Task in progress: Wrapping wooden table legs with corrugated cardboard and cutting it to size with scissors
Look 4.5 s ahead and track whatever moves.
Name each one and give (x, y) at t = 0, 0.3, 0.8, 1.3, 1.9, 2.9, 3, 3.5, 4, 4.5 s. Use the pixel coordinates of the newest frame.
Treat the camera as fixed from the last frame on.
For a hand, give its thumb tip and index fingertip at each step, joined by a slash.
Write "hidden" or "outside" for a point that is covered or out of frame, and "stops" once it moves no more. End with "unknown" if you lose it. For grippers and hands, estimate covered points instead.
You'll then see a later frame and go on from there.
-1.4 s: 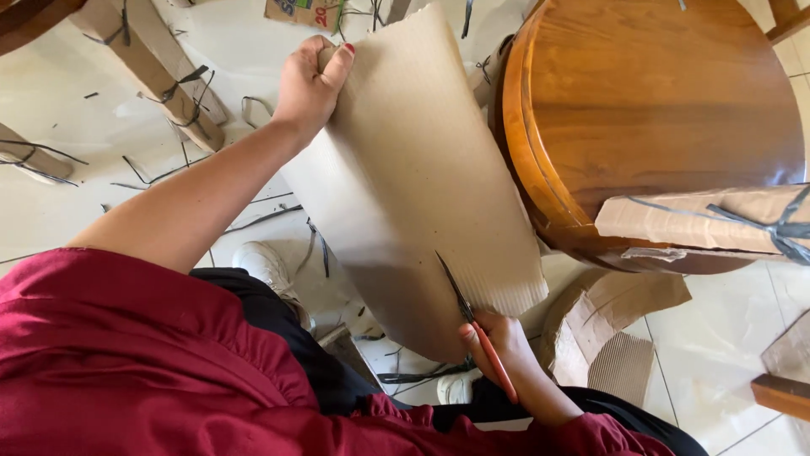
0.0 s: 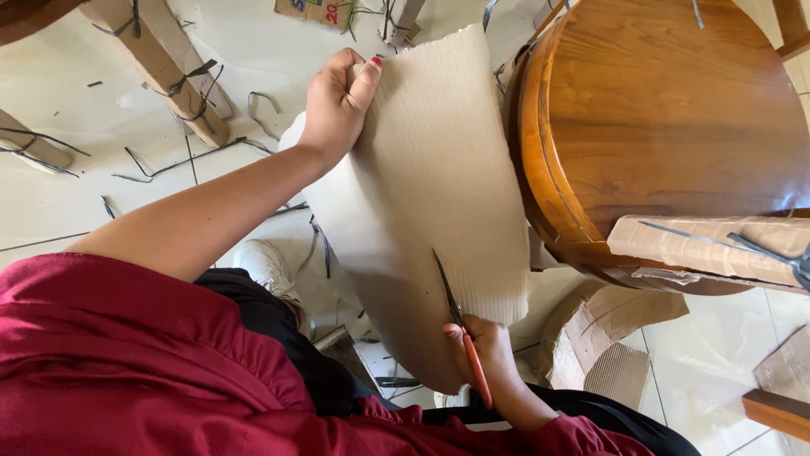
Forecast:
red-handled scissors: (461, 327) (467, 319) (469, 314) (463, 314) (458, 300) (452, 281) (452, 279) (449, 277) (450, 271) (450, 266)
large corrugated cardboard sheet: (418, 209) (415, 222) (417, 223) (415, 240) (403, 250) (376, 274) (377, 272) (374, 277) stops
left hand: (377, 70)/(370, 89) (385, 98)/(378, 118) (382, 101)/(376, 118) (392, 121)/(386, 143) (394, 133)/(406, 152) (393, 197)/(405, 152) (392, 200)/(404, 152) (391, 206)/(407, 157) (402, 213)/(416, 155) (424, 214)/(428, 167)
right hand: (444, 326)/(462, 349) (450, 314)/(463, 334) (453, 316)/(473, 335) (446, 313)/(463, 331) (442, 295)/(456, 319) (432, 276)/(447, 296) (434, 274)/(449, 298) (434, 268)/(448, 297) (437, 263)/(443, 291) (437, 257)/(441, 289)

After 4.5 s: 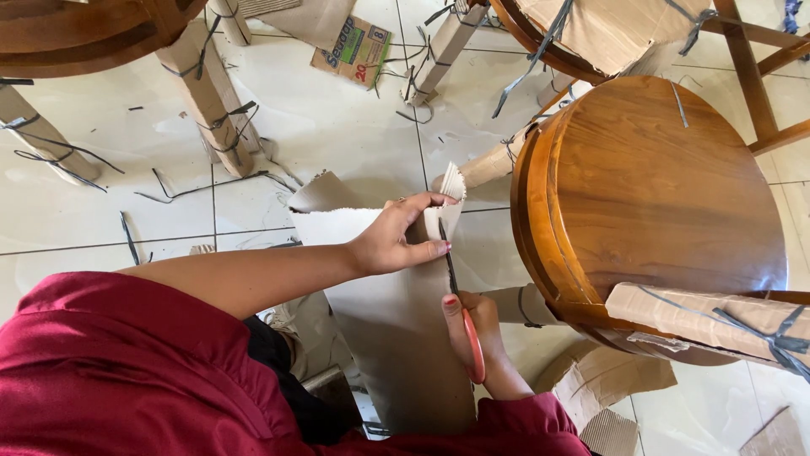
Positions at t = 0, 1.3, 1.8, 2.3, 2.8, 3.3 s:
red-handled scissors: (459, 304) (451, 290) (451, 289) (454, 315) (450, 275) (386, 268)
large corrugated cardboard sheet: (390, 310) (386, 310) (379, 307) (356, 278) stops
small corrugated cardboard piece: hidden hidden (461, 210) (407, 155) (470, 78) (453, 190)
left hand: (442, 252)/(450, 210) (451, 233)/(452, 219) (451, 218)/(445, 212) (398, 121)/(390, 111) (459, 67)/(459, 60) (440, 176)/(443, 171)
right hand: (448, 294)/(448, 325) (443, 279)/(435, 311) (434, 279)/(442, 306) (445, 318)/(458, 331) (453, 296)/(453, 287) (406, 300)/(408, 296)

